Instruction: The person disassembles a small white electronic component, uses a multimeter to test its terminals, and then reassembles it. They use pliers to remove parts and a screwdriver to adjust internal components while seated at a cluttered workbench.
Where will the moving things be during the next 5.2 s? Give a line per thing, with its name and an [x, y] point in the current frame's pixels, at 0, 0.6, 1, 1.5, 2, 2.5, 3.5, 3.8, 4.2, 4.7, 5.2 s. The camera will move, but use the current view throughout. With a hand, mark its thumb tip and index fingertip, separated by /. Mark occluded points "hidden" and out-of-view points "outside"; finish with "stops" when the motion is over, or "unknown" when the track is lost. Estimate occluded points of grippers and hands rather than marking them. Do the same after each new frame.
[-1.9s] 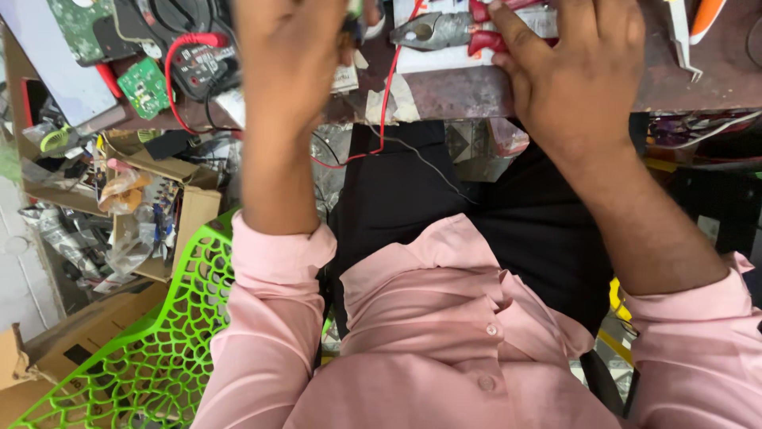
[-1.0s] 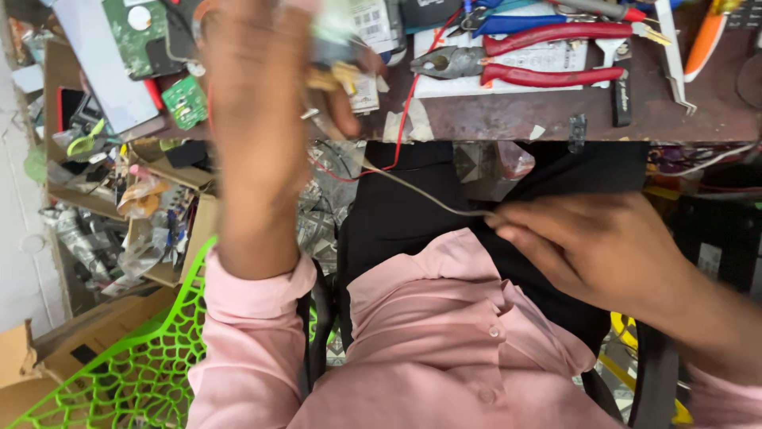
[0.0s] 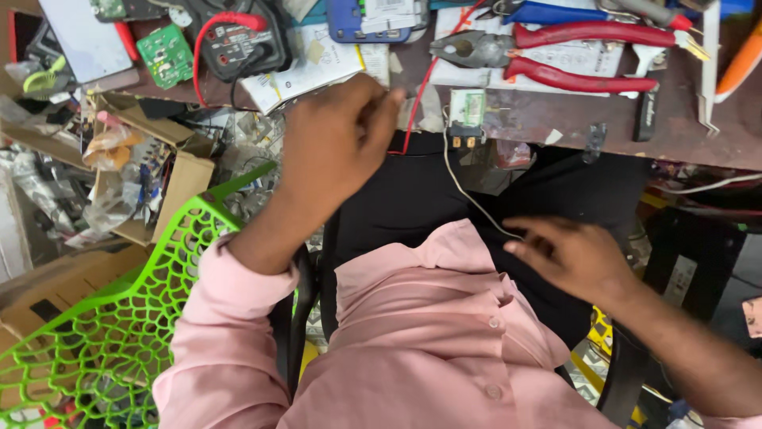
small white and metal thermostat with thin wire: [467, 113] [467, 113] [467, 113] [467, 113] [467, 113] [467, 113] [467, 113] [467, 113] [467, 113] [464, 97] [464, 98]
grey multimeter probe with red tip and lead: [643, 8] [643, 8] [571, 42] [465, 92] [440, 90] [406, 86] [713, 428] [585, 250] [513, 148] [502, 121] [499, 118]
grey multimeter probe with black lead: hidden hidden hidden hidden hidden [384, 194] [152, 261] [226, 240] [368, 190] [383, 178] [387, 172]
left hand: [402, 104]/[381, 108] [427, 168]/[398, 150] [409, 161]/[396, 152] [339, 152]/[332, 155] [348, 137]/[303, 154] [253, 121]/[328, 177] [141, 171]/[146, 162] [186, 200]/[241, 105] [426, 153]/[423, 113] [450, 176]/[449, 125] [453, 172]/[446, 129]
right hand: [513, 249]/[512, 221] [582, 123]/[601, 118] unknown

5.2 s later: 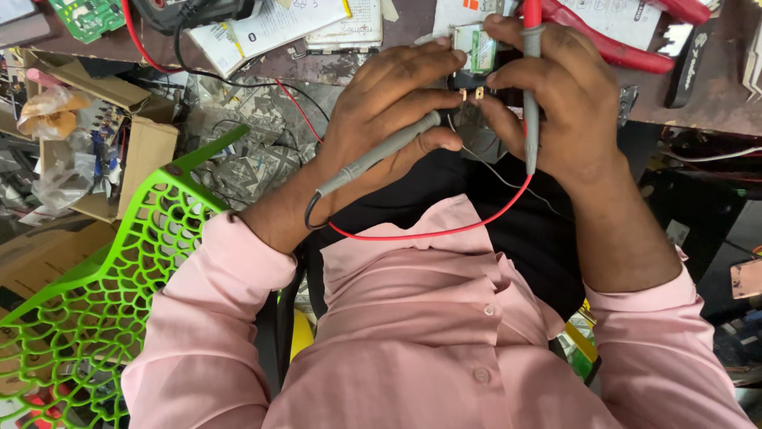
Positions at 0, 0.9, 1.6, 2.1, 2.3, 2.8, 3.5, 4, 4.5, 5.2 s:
grey multimeter probe with red tip and lead: [531, 86] [595, 92] [594, 130] [579, 155] [593, 157] [607, 149] [598, 157] [600, 154] [610, 154] [613, 153]
grey multimeter probe with black lead: [383, 151] [371, 133] [390, 146] [391, 143] [393, 137] [401, 139] [402, 136] [413, 130] [394, 119] [398, 124]
left hand: [464, 152]/[455, 98] [461, 141]/[453, 88] [465, 152]/[456, 90] [470, 148]/[461, 89] [475, 143]/[459, 89] [479, 133]/[461, 90] [476, 130]/[457, 90] [474, 126]/[456, 90] [476, 131]/[465, 84] [480, 133]/[468, 83]
right hand: [478, 96]/[506, 78] [528, 96]/[560, 21] [603, 129]/[549, 71] [513, 114]/[536, 95] [509, 113]/[524, 103] [520, 100]/[541, 99] [512, 99]/[537, 105] [514, 104]/[543, 108] [516, 101]/[537, 105] [516, 102]/[535, 105]

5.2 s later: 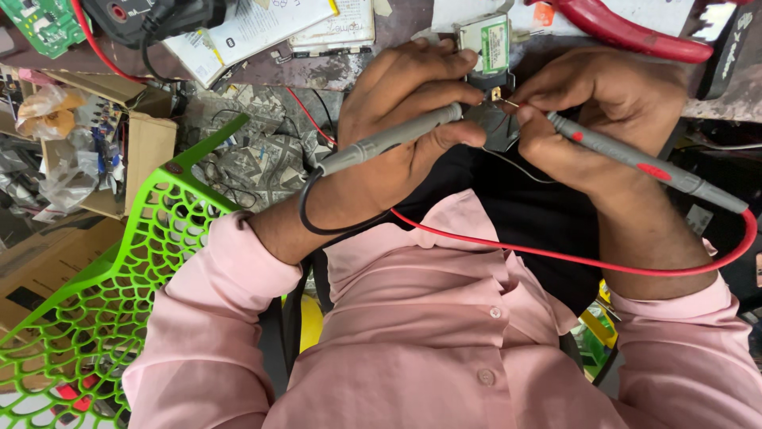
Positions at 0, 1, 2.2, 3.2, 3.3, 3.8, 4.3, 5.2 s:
grey multimeter probe with black lead: [394, 136] [405, 140] [416, 132] [422, 127] stops

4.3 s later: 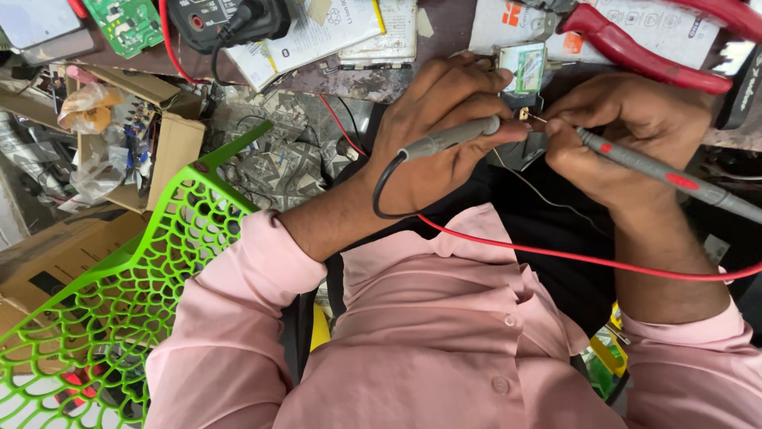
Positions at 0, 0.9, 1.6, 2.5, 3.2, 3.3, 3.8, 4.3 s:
red-handled pliers: [601, 15] [601, 15] [601, 15] [601, 15] outside outside outside outside
grey multimeter probe with red tip and lead: [661, 173] [662, 171] [663, 169] [678, 164] [614, 144] [598, 144] [582, 148] [594, 136]
grey multimeter probe with black lead: [452, 137] [453, 137] [450, 139] [448, 140] [440, 139] stops
right hand: [552, 113]/[582, 125] [552, 116]/[582, 126] [554, 115]/[580, 123] [624, 75]/[627, 64] [586, 90]/[583, 76] [581, 84]/[572, 73] [567, 87]/[564, 82] [565, 94]/[572, 68]

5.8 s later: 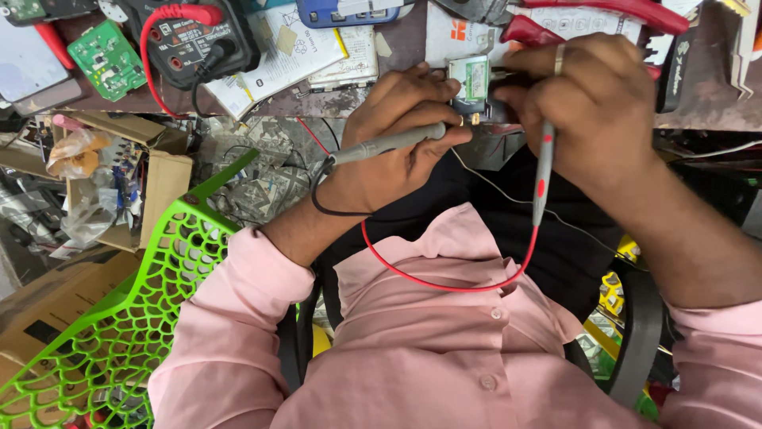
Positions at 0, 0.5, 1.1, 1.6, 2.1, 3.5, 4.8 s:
small white and metal thermostat with thin wire: [470, 85] [469, 87] [469, 87] [511, 112] [451, 107] [473, 131] [470, 135]
red-handled pliers: [533, 14] [533, 14] [540, 17] [582, 52] [598, 215] [597, 200] [613, 179]
grey multimeter probe with red tip and lead: [545, 161] [507, 311] [386, 241] [411, 219] stops
grey multimeter probe with black lead: [391, 143] [467, 329] [413, 269] [409, 248] [403, 224] stops
left hand: [471, 143]/[451, 119] [496, 263]/[523, 258] [395, 229]/[419, 211] [506, 155]/[516, 80] [441, 152]/[468, 80] [479, 136]/[488, 116] [485, 129]/[489, 118]
right hand: [512, 95]/[542, 110] [482, 225]/[463, 187] [584, 93]/[616, 20] [612, 124]/[650, 81] [671, 302]/[660, 262] [687, 295]/[674, 272] [688, 253]/[679, 215]

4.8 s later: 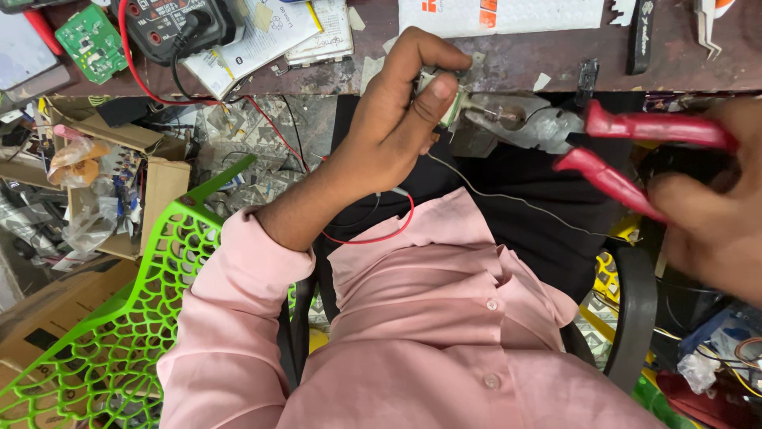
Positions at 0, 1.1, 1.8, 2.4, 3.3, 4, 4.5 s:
small white and metal thermostat with thin wire: [443, 99] [422, 66] [455, 96] [484, 105] [477, 92] [527, 204] [532, 215]
red-handled pliers: [589, 141] [522, 55] [507, 45] stops
left hand: [451, 82]/[457, 76] [426, 48]/[432, 37] [457, 95]/[471, 82] [483, 103]/[495, 92] [474, 117]/[468, 54] [516, 234]/[518, 168] [508, 203]/[529, 184]
right hand: [669, 212]/[657, 174] [589, 99]/[585, 63] [502, 97]/[494, 151] [527, 131]/[532, 112] [528, 139]/[535, 112] [528, 202]/[561, 178] [533, 212]/[551, 191]

